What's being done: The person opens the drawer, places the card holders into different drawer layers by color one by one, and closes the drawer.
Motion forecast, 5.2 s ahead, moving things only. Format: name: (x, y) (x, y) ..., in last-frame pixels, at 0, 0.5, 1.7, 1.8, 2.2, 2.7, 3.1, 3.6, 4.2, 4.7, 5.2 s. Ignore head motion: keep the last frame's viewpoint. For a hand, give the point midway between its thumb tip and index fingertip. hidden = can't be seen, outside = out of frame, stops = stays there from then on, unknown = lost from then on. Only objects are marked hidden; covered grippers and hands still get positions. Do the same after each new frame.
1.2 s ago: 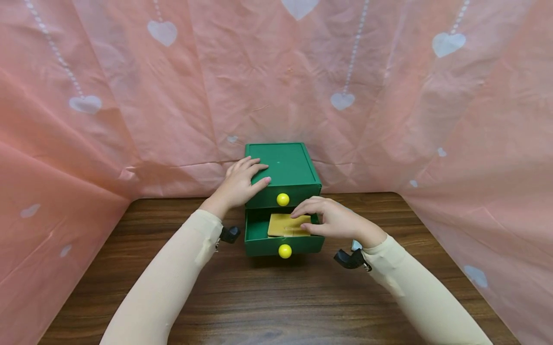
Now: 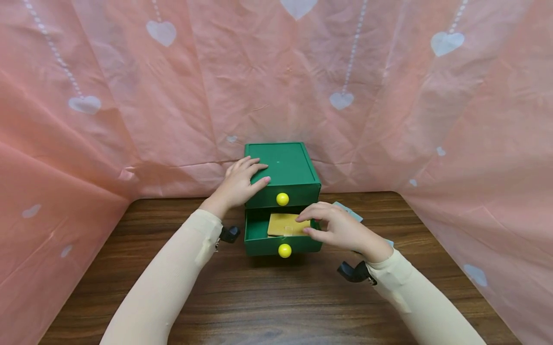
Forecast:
green drawer with yellow knob: (283, 235) (283, 235) (283, 235) (283, 235) (283, 235) (283, 235) (283, 235) (283, 234) (282, 229) (282, 225) (282, 222)
yellow card holder: (289, 225) (289, 225) (289, 225) (289, 225) (289, 225) (289, 225) (289, 225) (289, 223) (288, 218) (287, 215) (286, 212)
right hand: (305, 228) (302, 234) (298, 247) (297, 249) (296, 250) (292, 254) (290, 255) (290, 252) (290, 244) (289, 238) (288, 231)

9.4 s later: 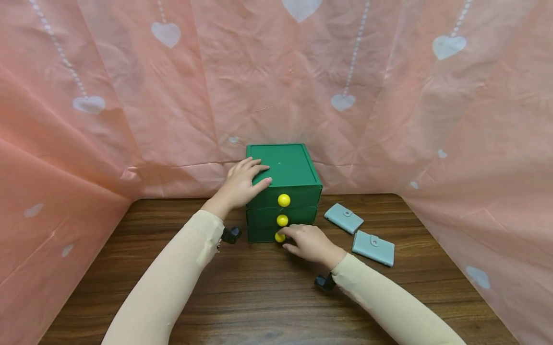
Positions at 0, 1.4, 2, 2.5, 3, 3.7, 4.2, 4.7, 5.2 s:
green drawer with yellow knob: (280, 235) (280, 236) (280, 239) (281, 243) (281, 246) (281, 249) stops
right hand: (286, 241) (284, 242) (285, 246) (286, 253) (286, 257) (287, 263) (287, 264) (286, 265) (288, 268)

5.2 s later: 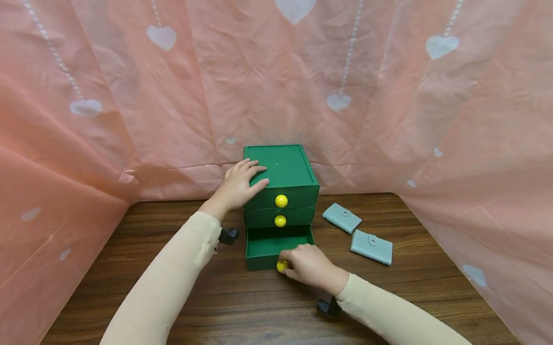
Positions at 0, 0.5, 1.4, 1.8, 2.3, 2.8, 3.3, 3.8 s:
right hand: (287, 269) (286, 273) (286, 273) (287, 270) (292, 267) (303, 258) (321, 245) (341, 233)

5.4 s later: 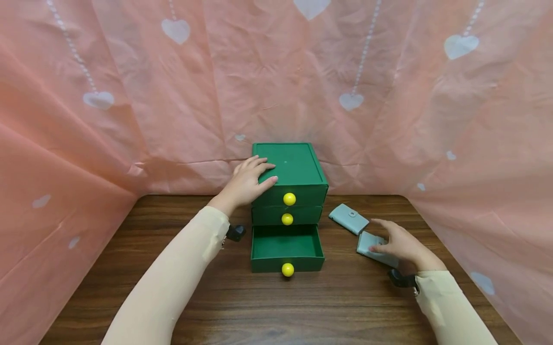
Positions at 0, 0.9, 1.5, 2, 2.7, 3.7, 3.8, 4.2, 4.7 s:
light blue card holder: (377, 248) (377, 248) (376, 248) (375, 249) (378, 242) (381, 229) (381, 227) (376, 224) (365, 221)
right hand: (374, 234) (374, 245) (375, 249) (377, 249) (381, 243) (380, 228) (379, 226) (372, 223) (365, 221)

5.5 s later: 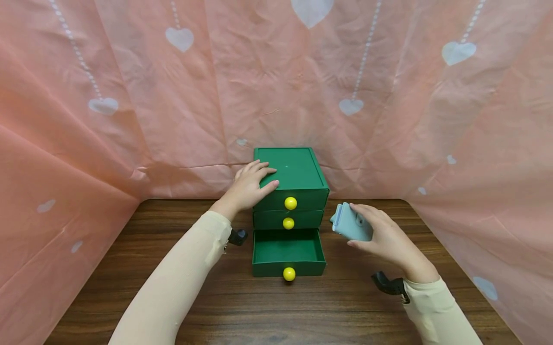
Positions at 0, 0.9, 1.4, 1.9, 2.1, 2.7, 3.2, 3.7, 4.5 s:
light blue card holder: (353, 223) (330, 226) (316, 232) (307, 237) (305, 238) (300, 241) (299, 242) (295, 251) (295, 251)
right hand: (355, 223) (331, 227) (316, 233) (307, 238) (305, 239) (300, 242) (298, 243) (301, 243) (307, 239)

